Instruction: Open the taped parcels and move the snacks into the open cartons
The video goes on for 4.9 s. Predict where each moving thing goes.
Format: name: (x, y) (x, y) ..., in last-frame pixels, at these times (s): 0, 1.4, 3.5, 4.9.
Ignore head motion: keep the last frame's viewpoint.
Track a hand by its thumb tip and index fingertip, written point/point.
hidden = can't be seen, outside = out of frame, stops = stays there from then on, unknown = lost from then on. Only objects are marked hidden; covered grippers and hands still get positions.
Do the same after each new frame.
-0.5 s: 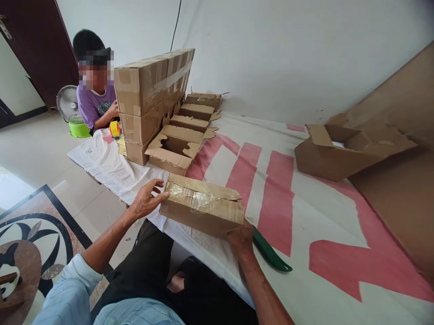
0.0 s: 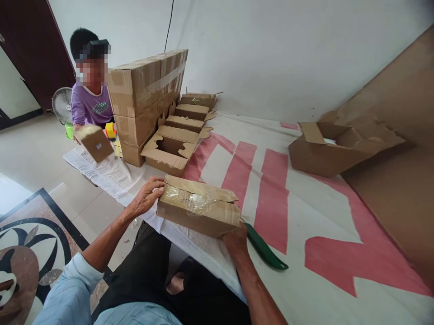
green utility knife: (264, 248) (264, 248) (266, 214) (226, 197)
left hand: (165, 188)/(168, 191) (173, 193)/(177, 185) (172, 202)/(178, 188) (172, 203)/(181, 190)

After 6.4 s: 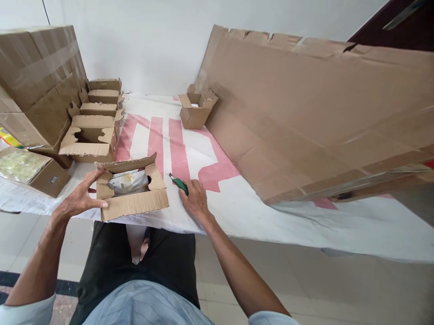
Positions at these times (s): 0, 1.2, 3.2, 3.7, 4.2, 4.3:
taped cardboard parcel: (132, 189) (133, 193) (136, 197) (135, 196) stops
green utility knife: (180, 184) hidden (189, 193) stops
open cardboard carton: (89, 141) (89, 141) (91, 139) (96, 129) stops
left hand: (109, 202)/(107, 169) (114, 206)/(111, 172) (102, 153)/(94, 156) (103, 140)/(96, 144) (107, 145)/(100, 145) (108, 147)/(102, 147)
right hand: (182, 189)/(180, 184) (146, 196)/(143, 166) (158, 179)/(156, 182) unknown

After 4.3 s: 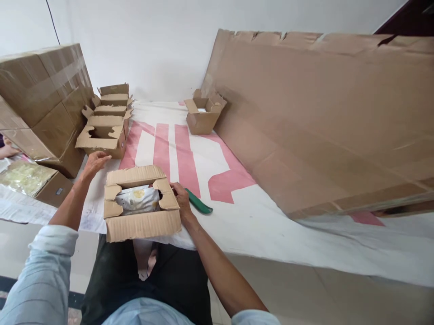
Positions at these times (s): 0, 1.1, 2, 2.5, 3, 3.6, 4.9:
taped cardboard parcel: (141, 203) (138, 210) (138, 212) (140, 211) (142, 210) (137, 213) (132, 251)
white Super Meal snack packets: (138, 199) (138, 199) (138, 199) (138, 199) (140, 199) (132, 205) (136, 160)
left hand: (112, 157)/(107, 157) (118, 198)/(122, 186) (124, 206)/(118, 191) (124, 206)/(121, 190) (124, 206)/(127, 186) (101, 202)/(107, 195) (131, 186)/(134, 162)
right hand: (166, 189)/(163, 189) (155, 197)/(148, 193) (172, 197)/(177, 194) (158, 195)/(155, 188) (152, 199)/(151, 192) (146, 199)/(148, 203) (143, 174)/(138, 154)

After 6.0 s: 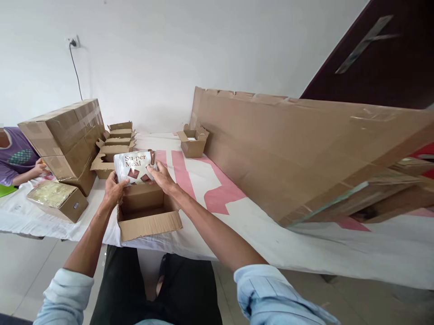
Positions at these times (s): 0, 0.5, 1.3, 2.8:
white Super Meal snack packets: (135, 167) (135, 176) (136, 160) (114, 178)
left hand: (131, 178)/(124, 173) (131, 186)/(125, 180) (128, 173)/(119, 163) (113, 182)/(106, 179)

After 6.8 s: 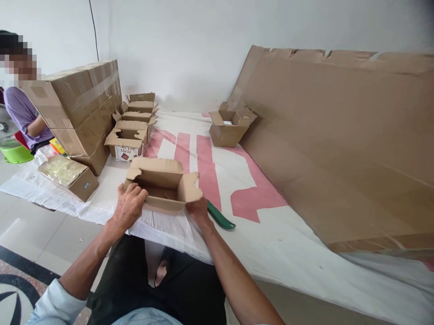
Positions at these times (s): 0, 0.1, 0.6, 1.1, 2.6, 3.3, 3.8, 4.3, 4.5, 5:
taped cardboard parcel: (161, 187) (152, 175) (122, 156) (123, 153) (119, 158) stops
taped cardboard parcel: (68, 178) (68, 178) (68, 178) (68, 178) (69, 183) (136, 204) (140, 204) (146, 205) (147, 205) (150, 203)
left hand: (139, 198)/(145, 200) (132, 189)/(137, 190) (109, 164)/(113, 162) (111, 164)/(112, 157) (66, 194)/(91, 171) (160, 216)/(162, 186) (112, 195)/(112, 188) (117, 197)/(115, 193) (118, 198)/(118, 198) (122, 197)/(121, 197)

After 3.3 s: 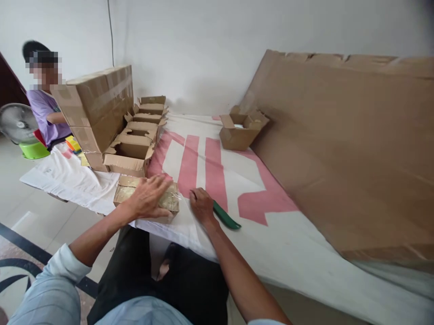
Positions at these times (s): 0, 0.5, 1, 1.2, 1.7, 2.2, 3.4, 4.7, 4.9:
taped cardboard parcel: (146, 196) (149, 197) (155, 197) (156, 197) (158, 196) (160, 197) (164, 201) stops
green utility knife: (225, 217) (225, 217) (225, 217) (225, 217) (225, 217) (225, 217) (215, 189) (172, 195) (177, 195)
left hand: (167, 210)/(169, 183) (123, 188)/(123, 182) (127, 189)/(125, 187) (129, 190)/(128, 191) (132, 190)/(130, 191) (135, 194)/(136, 188) (141, 202)/(142, 190) (130, 187)/(127, 190) (92, 216)/(92, 216)
right hand: (192, 194)/(188, 195) (192, 192)/(186, 192) (186, 190)/(180, 184) (186, 192)/(183, 190) (190, 190)/(187, 195) (192, 189)/(191, 194) (218, 190)/(213, 193) (177, 193)/(174, 197) (181, 191)/(179, 200)

